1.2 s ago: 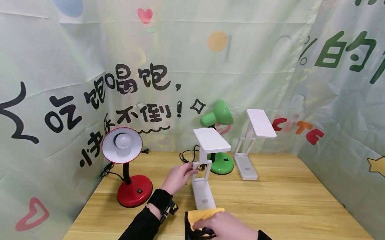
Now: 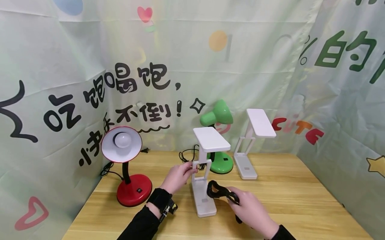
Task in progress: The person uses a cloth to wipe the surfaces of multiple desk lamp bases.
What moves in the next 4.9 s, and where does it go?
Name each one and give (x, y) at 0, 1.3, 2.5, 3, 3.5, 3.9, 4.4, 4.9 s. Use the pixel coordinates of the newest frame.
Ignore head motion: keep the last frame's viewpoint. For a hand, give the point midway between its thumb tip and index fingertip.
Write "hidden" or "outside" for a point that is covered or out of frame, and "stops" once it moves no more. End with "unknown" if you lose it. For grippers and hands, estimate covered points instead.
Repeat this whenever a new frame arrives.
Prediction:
yellow cloth with black trim: (224, 193) (200, 185) (207, 188) (206, 187) (219, 202) (210, 192) (204, 184) (219, 202)
right hand: (230, 198) (203, 196) (209, 203) (210, 203) (224, 219) (213, 207) (208, 200) (223, 219)

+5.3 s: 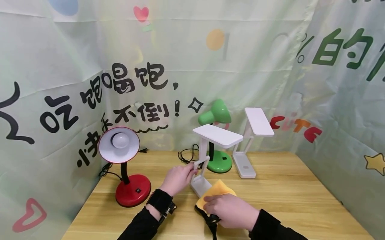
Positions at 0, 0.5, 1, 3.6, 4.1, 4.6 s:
white folding desk lamp: (203, 164) (201, 164) (200, 164) (184, 154) (182, 153) (175, 143)
yellow cloth with black trim: (215, 199) (202, 183) (206, 188) hidden hidden (297, 189)
left hand: (203, 172) (202, 172) (202, 172) (179, 168) (194, 186) (189, 173)
right hand: (217, 214) (206, 197) (211, 205) unknown

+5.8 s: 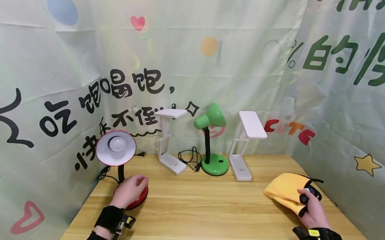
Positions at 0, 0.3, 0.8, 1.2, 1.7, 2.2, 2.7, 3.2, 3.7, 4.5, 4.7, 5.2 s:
red desk lamp: (120, 169) (120, 169) (121, 169) (122, 169) (133, 169) (165, 170) (192, 174) (205, 177) (199, 174) (189, 173) stops
yellow cloth with black trim: (291, 191) (290, 192) (290, 192) (291, 191) (290, 191) (290, 192) (290, 192) (290, 192) (289, 192) (267, 185) (240, 187) (206, 192)
left hand: (156, 179) (140, 186) (130, 177) (134, 177) (144, 179) (173, 181) (198, 187) (208, 193) (203, 190) (195, 188) stops
right hand: (307, 187) (308, 186) (307, 186) (305, 186) (306, 186) (306, 188) (307, 187) (306, 189) (306, 187) (275, 179) (247, 181) (203, 192)

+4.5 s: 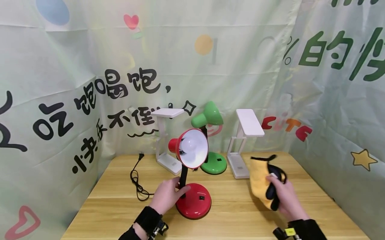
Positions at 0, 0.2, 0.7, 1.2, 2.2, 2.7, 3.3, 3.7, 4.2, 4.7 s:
yellow cloth with black trim: (265, 182) (239, 185) (204, 191) (203, 188) (200, 203) (195, 188) (203, 194) (202, 206) (192, 205) (193, 205)
right hand: (273, 176) (246, 178) (202, 191) (202, 195) (202, 203) (205, 185) (204, 201) (204, 223) (190, 219) (196, 219)

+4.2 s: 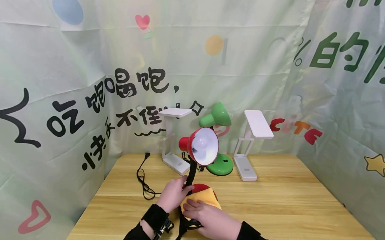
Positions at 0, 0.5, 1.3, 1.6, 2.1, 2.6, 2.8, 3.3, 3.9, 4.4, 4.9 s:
yellow cloth with black trim: (199, 205) (200, 206) (205, 191) (203, 189) (210, 200) (202, 210) (195, 207) (197, 208) (209, 203) (202, 190) (205, 191)
right hand: (196, 220) (202, 220) (212, 192) (208, 186) (219, 210) (208, 229) (199, 226) (203, 224) (217, 205) (209, 186) (211, 191)

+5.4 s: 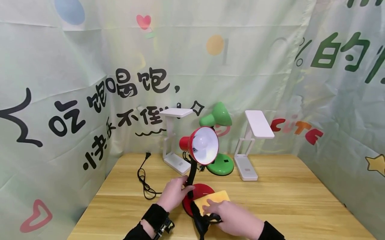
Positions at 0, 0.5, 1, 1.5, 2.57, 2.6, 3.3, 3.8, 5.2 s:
yellow cloth with black trim: (209, 207) (196, 207) (197, 209) (211, 208) (202, 188) (202, 189) (208, 206) (195, 206) (202, 194)
right hand: (215, 218) (199, 223) (201, 223) (218, 214) (210, 186) (210, 187) (215, 219) (200, 219) (209, 192)

